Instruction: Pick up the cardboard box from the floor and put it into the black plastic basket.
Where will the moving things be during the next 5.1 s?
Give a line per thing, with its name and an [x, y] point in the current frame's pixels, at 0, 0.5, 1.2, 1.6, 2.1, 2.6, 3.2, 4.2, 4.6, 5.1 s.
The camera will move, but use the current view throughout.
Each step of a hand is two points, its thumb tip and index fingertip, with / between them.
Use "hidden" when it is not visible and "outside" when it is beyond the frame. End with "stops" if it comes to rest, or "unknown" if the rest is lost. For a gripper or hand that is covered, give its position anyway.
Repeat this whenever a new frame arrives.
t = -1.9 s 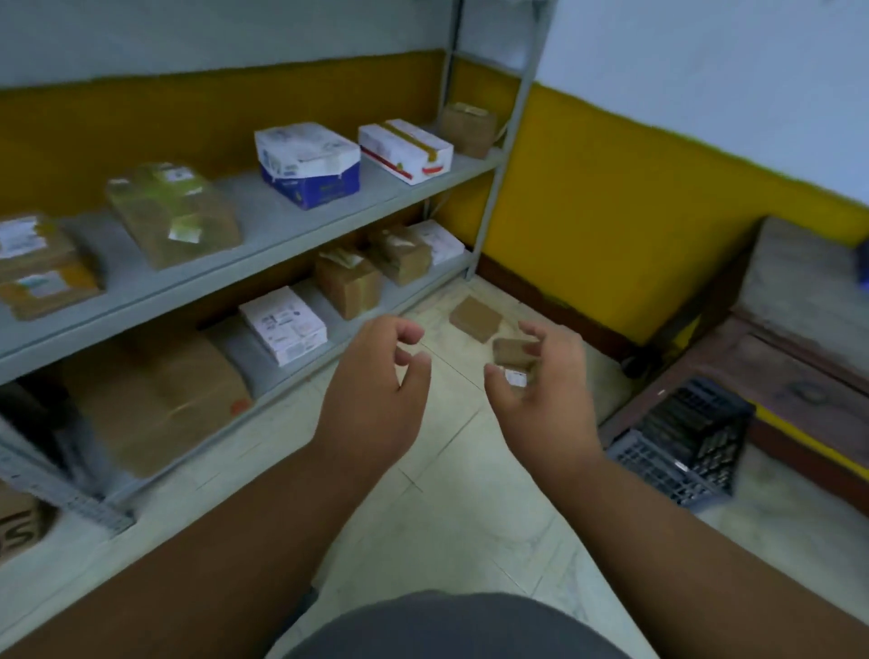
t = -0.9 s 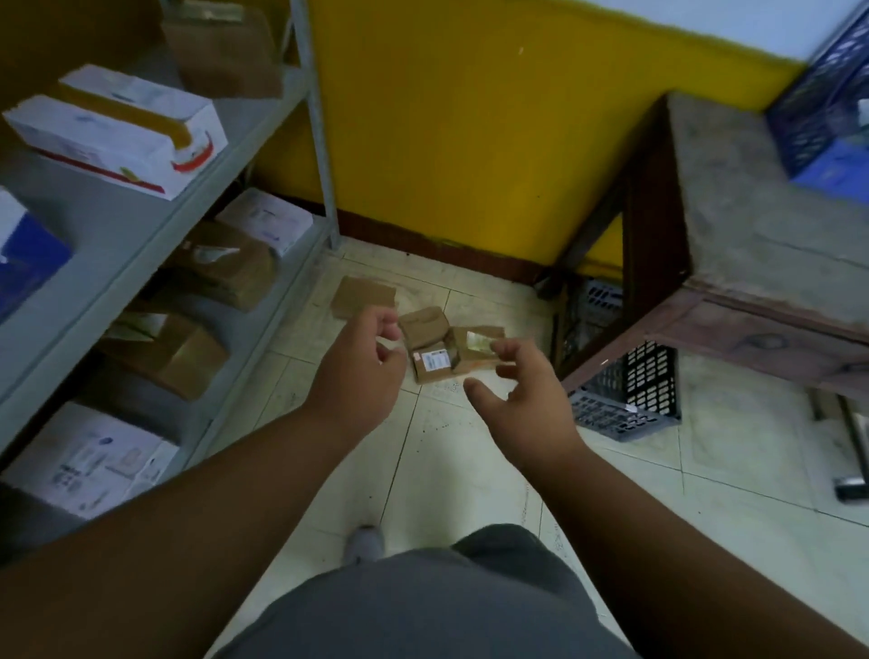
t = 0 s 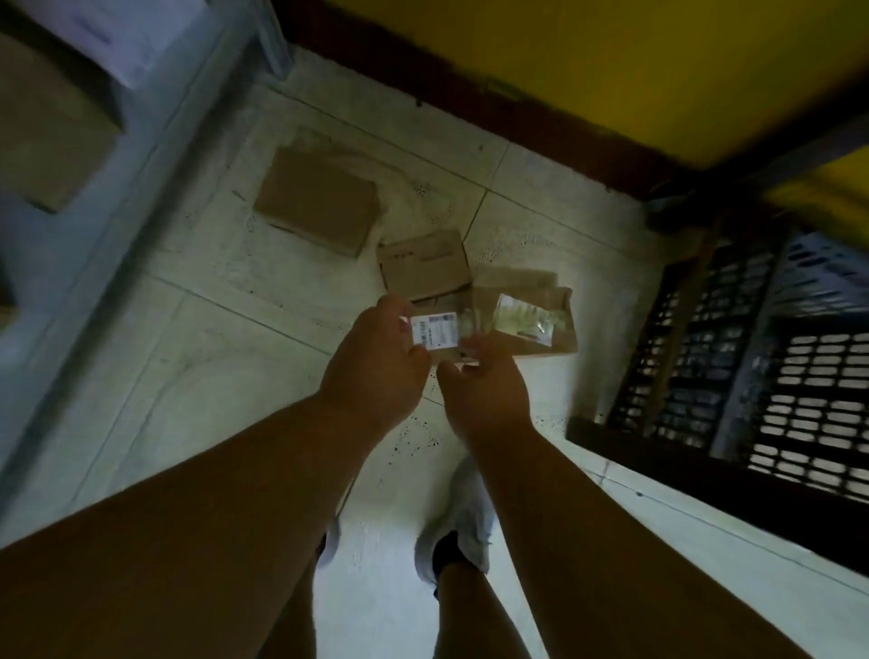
flat cardboard box with white barcode label and red sticker: [440, 330] [442, 331] [434, 317] [429, 319] [393, 147] hidden hidden hidden hidden hidden
left hand: [415, 338]/[413, 310] [427, 339]/[428, 322] [427, 324]/[411, 301] [417, 298]/[399, 300] [329, 84]/[318, 148] unknown
right hand: [437, 361]/[452, 341] [442, 354]/[441, 360] [439, 318]/[440, 323] [444, 324]/[455, 338] [484, 59]/[455, 150] unknown

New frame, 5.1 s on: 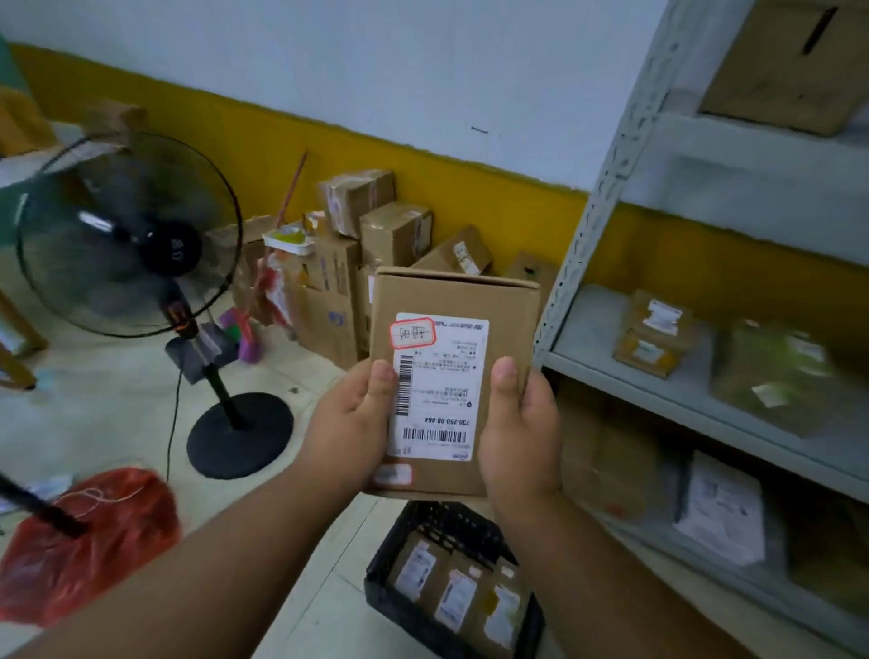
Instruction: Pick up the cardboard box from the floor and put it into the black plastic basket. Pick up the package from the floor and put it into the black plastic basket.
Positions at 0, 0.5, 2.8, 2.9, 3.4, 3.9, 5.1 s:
flat cardboard box with white barcode label and red sticker: [445, 385] [554, 399] [421, 552] [418, 561] [418, 561] [418, 561] hidden
left hand: [380, 358]/[413, 378] [513, 381]/[511, 351] [419, 563]/[421, 557] [429, 535]/[440, 530] [469, 436]/[480, 428] [463, 333]/[469, 325] unknown
right hand: [509, 357]/[488, 375] [608, 397]/[609, 405] [429, 569]/[433, 563] [440, 533]/[447, 525] [479, 440]/[493, 429] [483, 338]/[507, 326] unknown

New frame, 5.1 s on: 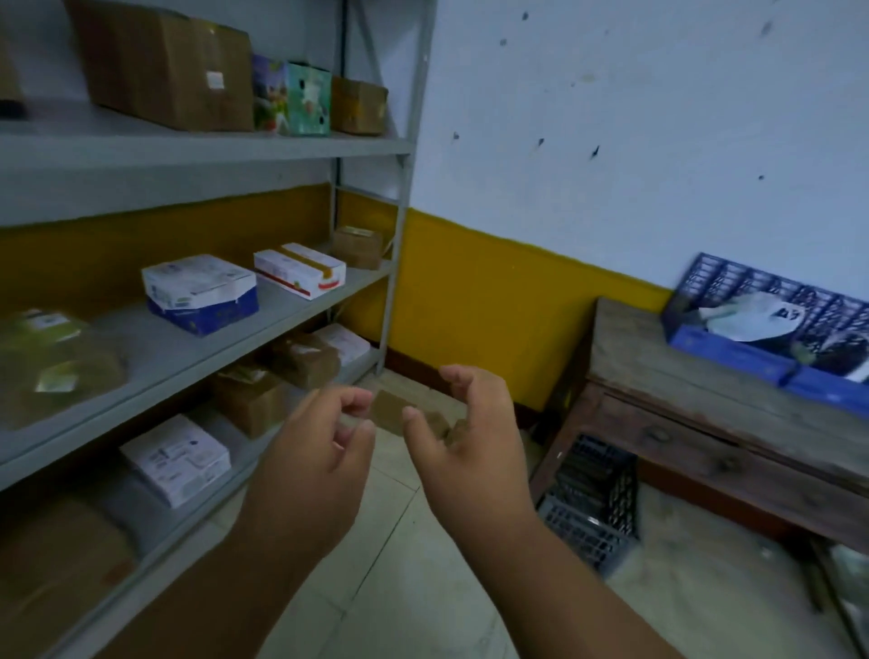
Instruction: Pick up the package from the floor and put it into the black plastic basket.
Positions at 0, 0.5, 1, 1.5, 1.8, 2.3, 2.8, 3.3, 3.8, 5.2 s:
taped brown package with slanted yellowish label: [458, 432] [458, 432] [458, 432] [458, 432] [458, 432] [458, 432] [473, 442] [479, 408] [507, 253] [466, 120]
left hand: [369, 423]/[376, 400] [421, 304]/[429, 294] [486, 291]/[490, 286] [474, 279]/[478, 275] [482, 282]/[487, 278] [482, 351]/[484, 347] [467, 420]/[462, 418] [471, 383]/[466, 382] [494, 236]/[487, 229] [479, 140]/[467, 140]
right hand: [402, 408]/[438, 367] [456, 313]/[481, 291] [510, 294]/[527, 282] [495, 276]/[507, 269] [499, 285]/[514, 282] [489, 354]/[505, 359] [479, 433]/[497, 440] [489, 393]/[496, 408] [521, 238]/[531, 240] [500, 126]/[494, 110]

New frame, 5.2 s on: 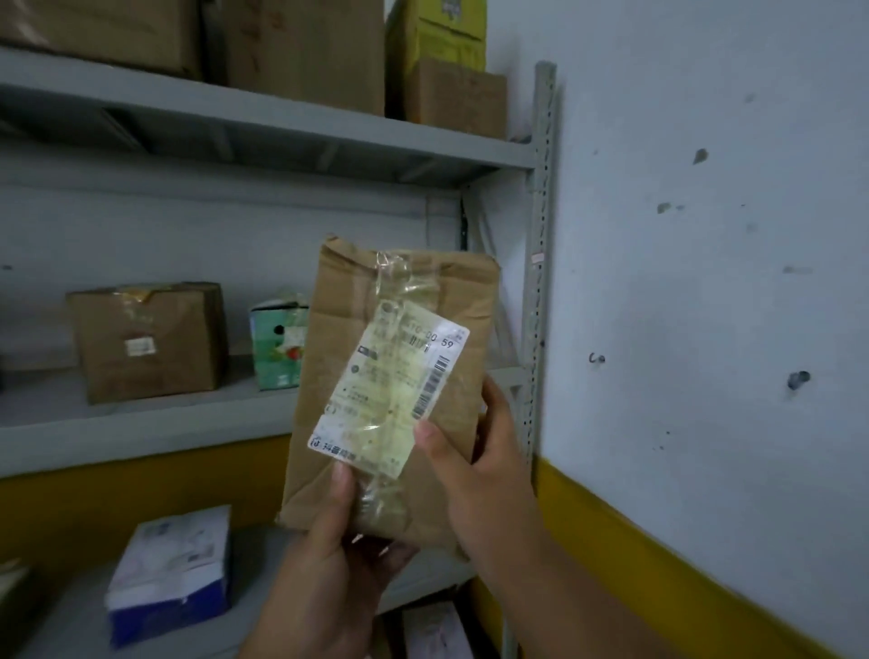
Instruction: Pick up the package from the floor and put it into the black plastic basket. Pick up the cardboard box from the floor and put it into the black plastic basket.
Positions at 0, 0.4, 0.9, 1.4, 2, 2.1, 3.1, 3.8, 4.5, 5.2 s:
taped brown package with slanted yellowish label: [390, 391] outside hidden hidden hidden hidden outside hidden hidden hidden
left hand: [349, 466]/[377, 444] outside unknown
right hand: [409, 430]/[460, 366] outside unknown

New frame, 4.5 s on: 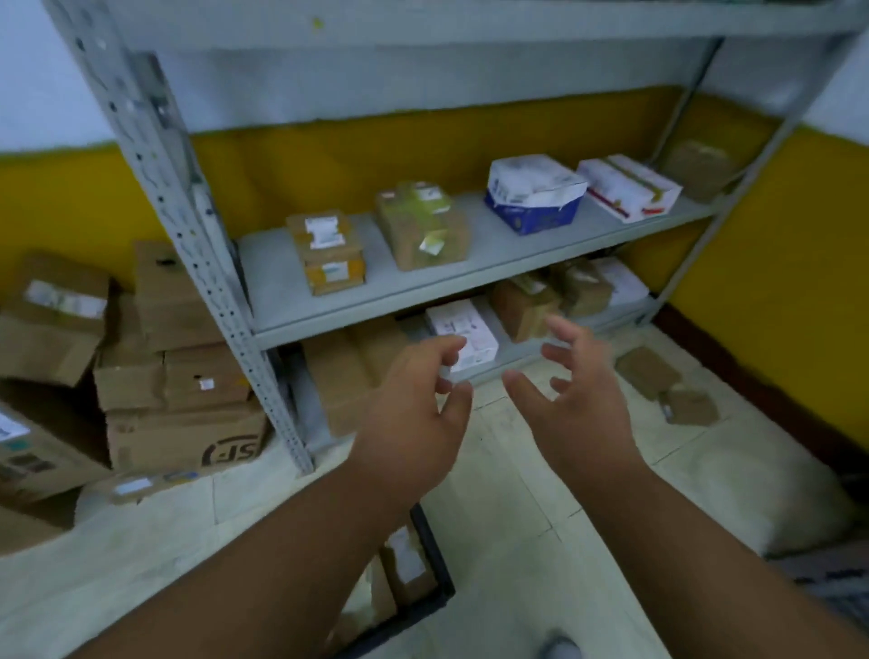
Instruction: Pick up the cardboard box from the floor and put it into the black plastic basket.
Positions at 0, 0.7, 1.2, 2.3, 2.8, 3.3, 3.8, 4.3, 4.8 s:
cardboard box with blue-and-white label: [646, 371] [646, 371] [646, 371] [646, 371] [649, 361] [752, 241] [846, 144] [844, 98] [855, 95]
left hand: [468, 380]/[469, 335] [820, 347]/[845, 300] [785, 266]/[801, 245] [673, 334]/[666, 332] [635, 340]/[642, 349] [728, 219]/[731, 234] [815, 116]/[819, 134] [848, 77]/[820, 86] outside/[852, 74]
right hand: [502, 372]/[542, 314] outside [852, 249]/outside [689, 327]/[693, 326] [669, 353]/[666, 358] [794, 218]/[775, 230] outside/[867, 140] outside outside

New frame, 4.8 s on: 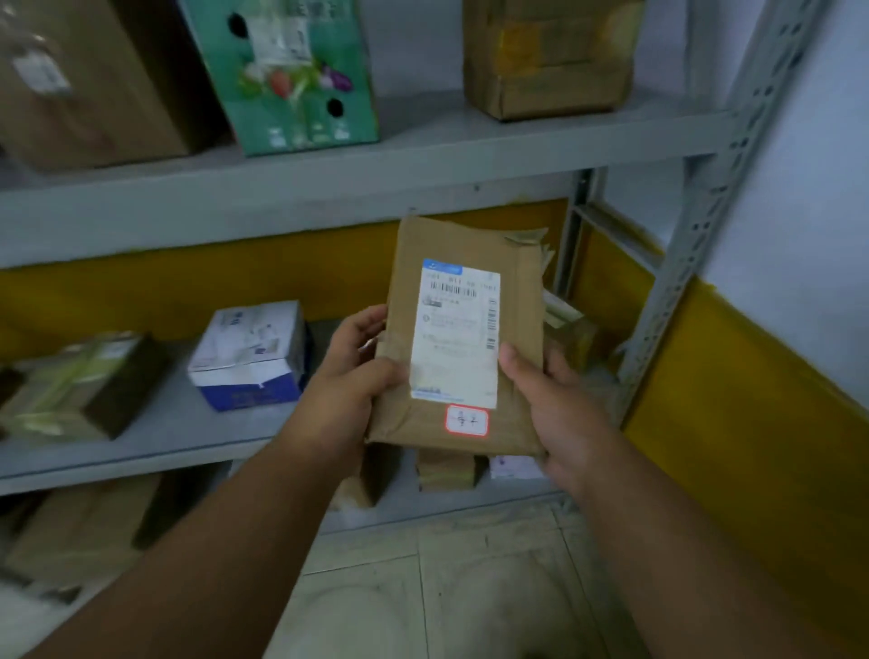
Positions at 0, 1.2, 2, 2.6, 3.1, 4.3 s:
cardboard box with blue-and-white label: [459, 340] hidden outside outside outside outside

